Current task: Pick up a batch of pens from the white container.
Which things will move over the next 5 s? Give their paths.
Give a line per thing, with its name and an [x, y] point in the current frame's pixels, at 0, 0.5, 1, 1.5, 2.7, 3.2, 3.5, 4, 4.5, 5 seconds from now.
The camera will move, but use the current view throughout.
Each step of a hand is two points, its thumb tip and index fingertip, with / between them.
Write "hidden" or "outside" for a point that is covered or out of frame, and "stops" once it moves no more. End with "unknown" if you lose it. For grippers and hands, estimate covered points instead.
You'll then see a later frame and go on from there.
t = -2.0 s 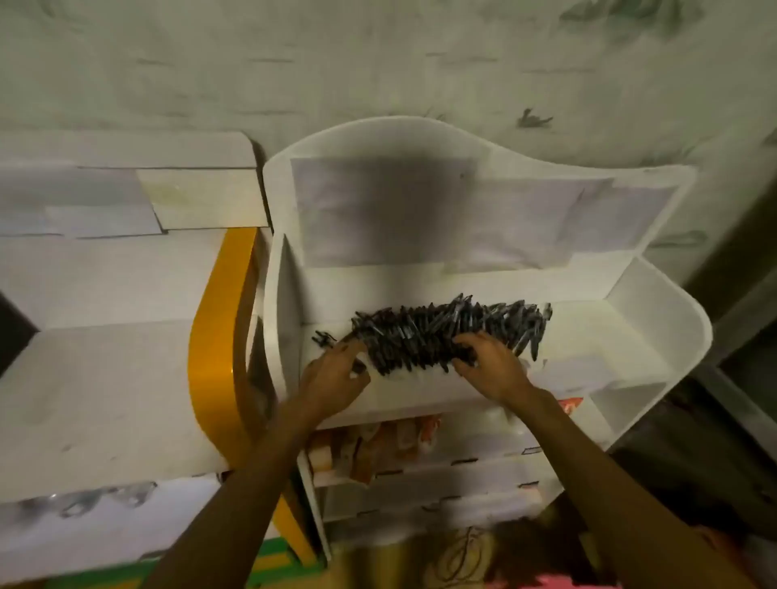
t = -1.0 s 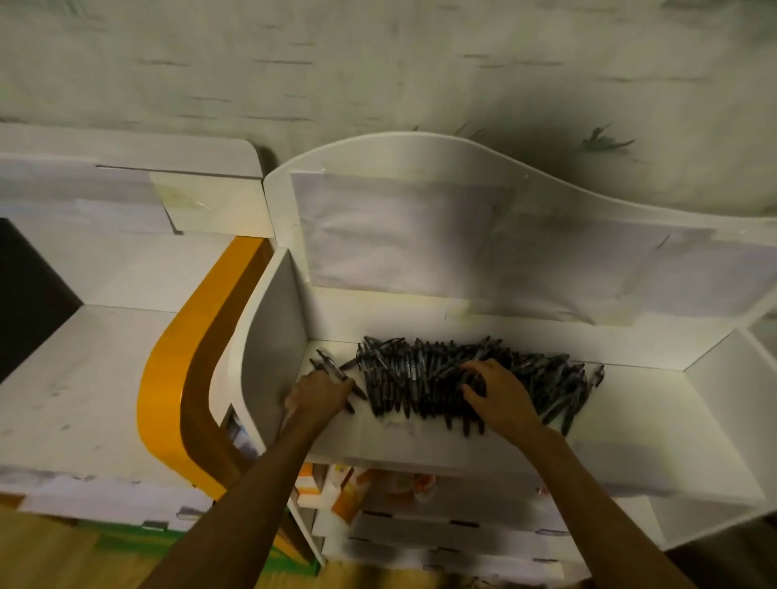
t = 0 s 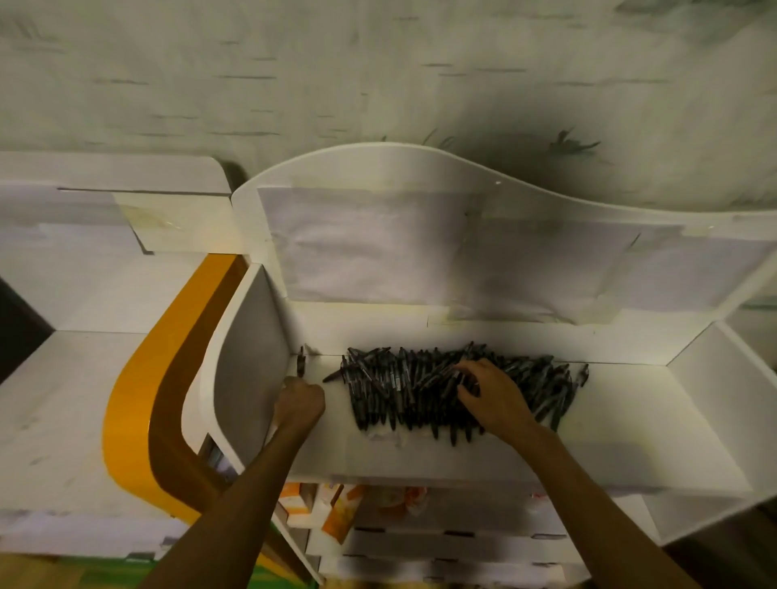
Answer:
bunch of black pens: [301, 367] [336, 373] [324, 361] [338, 356] [316, 372] [313, 363] [332, 339] [277, 362] outside outside
left hand: [308, 388]/[299, 388] [362, 379]/[345, 390] [335, 359]/[338, 384] [371, 362]/[359, 374] [347, 374]/[340, 380] [338, 368]/[338, 378] [355, 347]/[349, 358] [304, 372]/[314, 387] outside/[8, 473] outside
right hand: [458, 384]/[455, 366] [462, 386]/[459, 366] [468, 388]/[464, 368] [468, 386]/[464, 366] [430, 376]/[429, 355] [425, 379]/[424, 356] [418, 363]/[413, 344] [369, 366]/[363, 342] [112, 407]/[104, 374] outside

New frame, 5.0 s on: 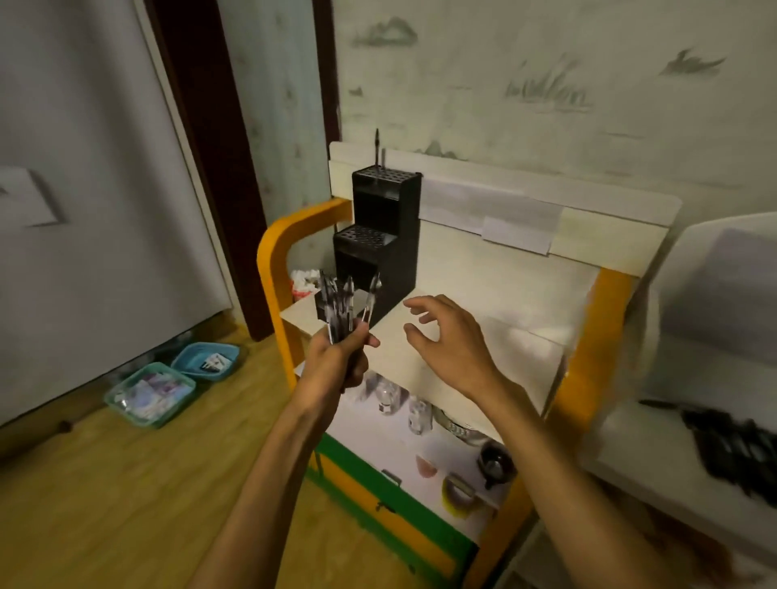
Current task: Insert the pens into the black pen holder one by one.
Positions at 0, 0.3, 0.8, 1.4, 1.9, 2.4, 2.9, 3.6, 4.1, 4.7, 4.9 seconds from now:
bunch of black pens: [341, 311] [289, 287] [290, 201] [336, 172] [341, 156] [335, 157] [334, 154] [337, 153] [345, 152] [337, 150] [336, 152]
black click pen: hidden hidden hidden [346, 155] [344, 136] [370, 127] [366, 128] [362, 137] [342, 122] stops
black click pen: hidden hidden hidden hidden hidden hidden hidden [306, 111] [306, 113] [329, 102] [331, 105]
left hand: [367, 322]/[377, 343] [312, 299]/[318, 309] [306, 209]/[310, 213] [347, 181]/[351, 181] [348, 164]/[356, 168] [346, 168]/[340, 172] [339, 160]/[345, 165] [345, 158]/[351, 162] [355, 162]/[358, 164] [340, 157]/[347, 162] [341, 160]/[344, 161]
right hand: [407, 325]/[404, 300] [353, 298]/[353, 274] [335, 209]/[337, 199] [361, 166]/[356, 171] [363, 148]/[362, 151] [392, 128]/[396, 129] [382, 130]/[389, 130] [380, 143]/[388, 142] [359, 135]/[362, 144] [392, 119]/[395, 121] [393, 122]/[398, 122]

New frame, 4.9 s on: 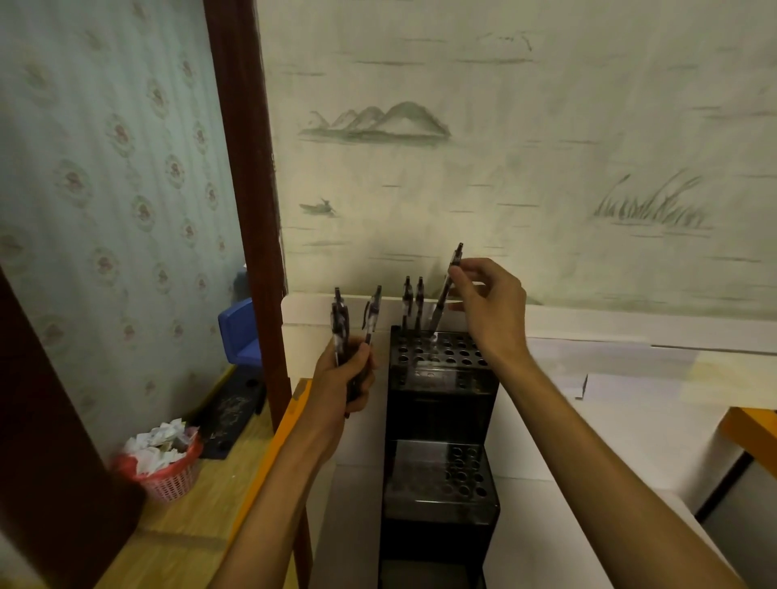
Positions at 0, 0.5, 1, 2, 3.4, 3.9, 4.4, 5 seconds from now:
bunch of black pens: [350, 333] [350, 327] [348, 322] [355, 312] [358, 324] [351, 329] hidden hidden
black click pen: [446, 288] [436, 300] [430, 300] stops
black click pen: [371, 315] [379, 307] [378, 305] [454, 275] [449, 303] stops
black click pen: hidden hidden hidden hidden [378, 297] [396, 308] [460, 274] [468, 287]
left hand: [369, 349]/[374, 347] [371, 339]/[379, 342] [370, 340]/[378, 340] [371, 319]/[383, 328] [374, 329]/[382, 324] [389, 332]/[391, 326] [367, 350]/[370, 346] [372, 330]/[380, 328]
right hand: [454, 267]/[454, 264] [437, 290]/[438, 287] [439, 303]/[444, 298] [467, 261]/[464, 259] [448, 299]/[459, 285] [394, 306]/[391, 307] [462, 268]/[460, 264] [470, 282]/[470, 274]

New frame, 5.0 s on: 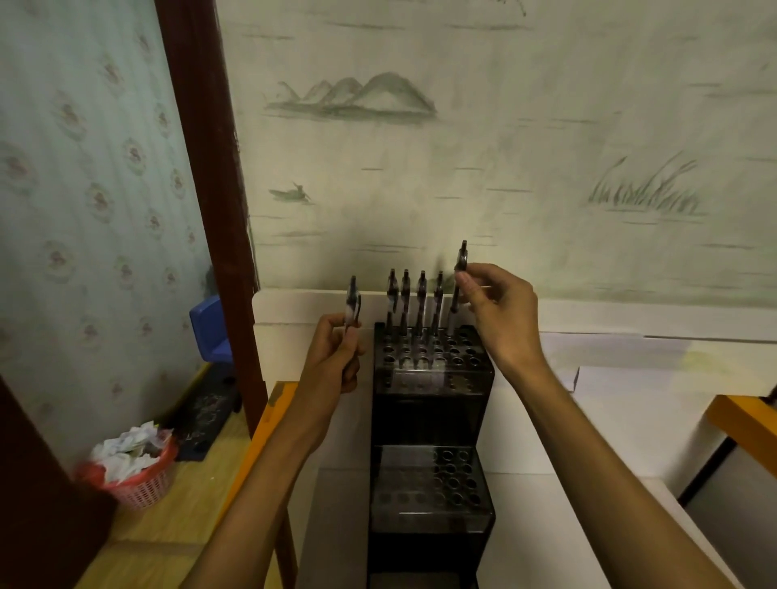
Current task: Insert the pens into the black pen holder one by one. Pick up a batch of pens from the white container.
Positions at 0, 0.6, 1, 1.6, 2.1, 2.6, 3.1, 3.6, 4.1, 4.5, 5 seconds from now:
black click pen: [458, 279] [453, 299] [454, 300] [454, 300] [455, 300] [455, 300] [455, 300] [455, 300] [455, 300] [455, 300] hidden
black click pen: [352, 307] [357, 299] [373, 301] [396, 292] [508, 271] [476, 280] [469, 302] [472, 303] [472, 303] [472, 303] hidden
left hand: [354, 329]/[363, 326] [355, 332]/[370, 329] [366, 331]/[380, 322] [366, 329]/[383, 324] [360, 333]/[377, 327] [361, 334]/[375, 329] [363, 338]/[375, 330] [378, 345]/[382, 336] [599, 399]/[587, 373] outside outside
right hand: [460, 275]/[459, 265] [449, 300]/[451, 294] [437, 285]/[436, 281] [404, 286]/[399, 282] [525, 252]/[518, 244] [482, 272]/[476, 265] [472, 307]/[470, 308] [480, 314]/[484, 315] [700, 426]/[690, 397] outside outside

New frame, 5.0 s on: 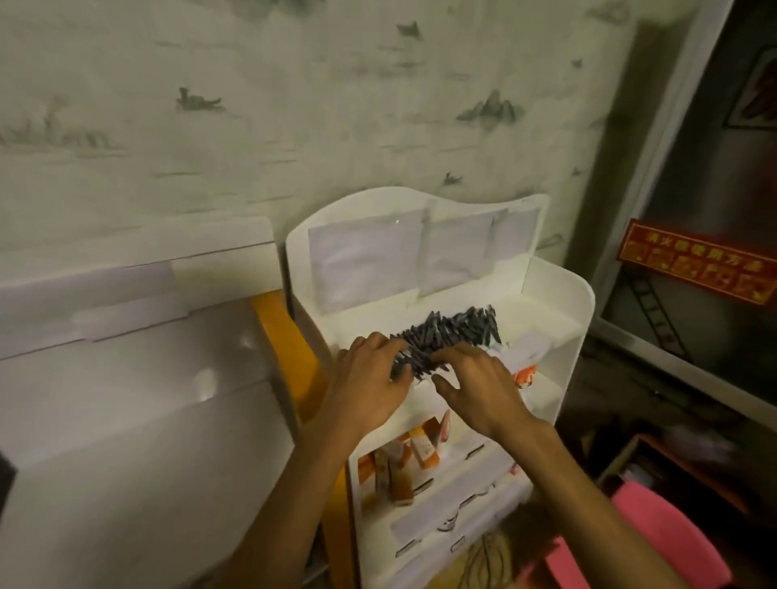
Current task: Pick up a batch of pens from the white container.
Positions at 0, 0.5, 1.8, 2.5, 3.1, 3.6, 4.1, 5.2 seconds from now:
bunch of black pens: hidden hidden hidden [371, 361] [351, 357] [381, 358] [371, 352] [357, 346]
left hand: [409, 359]/[407, 337] [417, 342]/[415, 331] [371, 369]/[365, 371] [389, 360]/[369, 378] [364, 363]/[356, 371] [396, 356]/[385, 368] [394, 351]/[376, 365] [367, 343]/[370, 342]
right hand: [434, 375]/[431, 358] [449, 341]/[442, 329] [421, 327]/[414, 325] [422, 326]/[415, 323] [422, 327]/[415, 324] [423, 327]/[416, 324] [424, 324]/[416, 322] [413, 325]/[405, 325]

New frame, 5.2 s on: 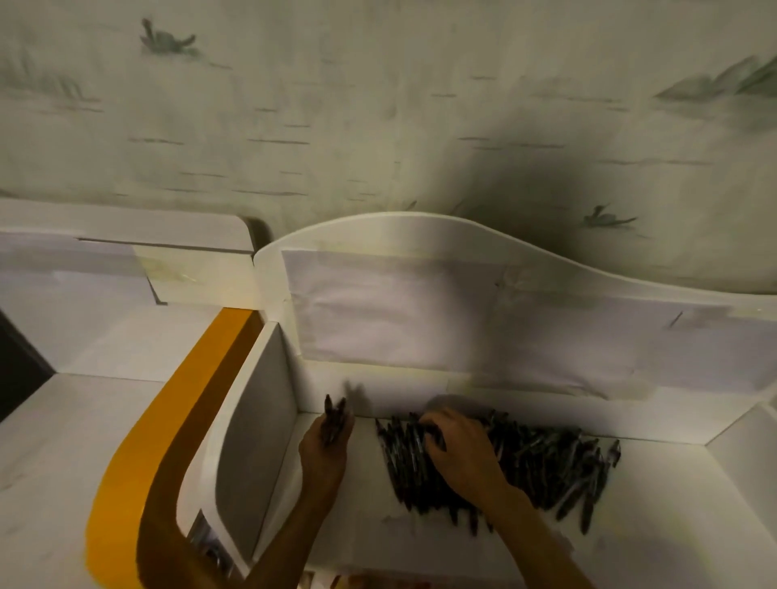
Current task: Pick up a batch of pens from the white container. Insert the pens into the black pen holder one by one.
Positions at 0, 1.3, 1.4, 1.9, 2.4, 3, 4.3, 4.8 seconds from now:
bunch of black pens: [333, 419] [269, 380] [225, 386] outside outside outside outside outside
left hand: [351, 420]/[352, 423] [289, 393]/[286, 384] [251, 402]/[246, 387] outside outside outside outside outside
right hand: [425, 430]/[419, 421] [325, 382]/[313, 364] [291, 381]/[280, 362] outside outside outside outside outside

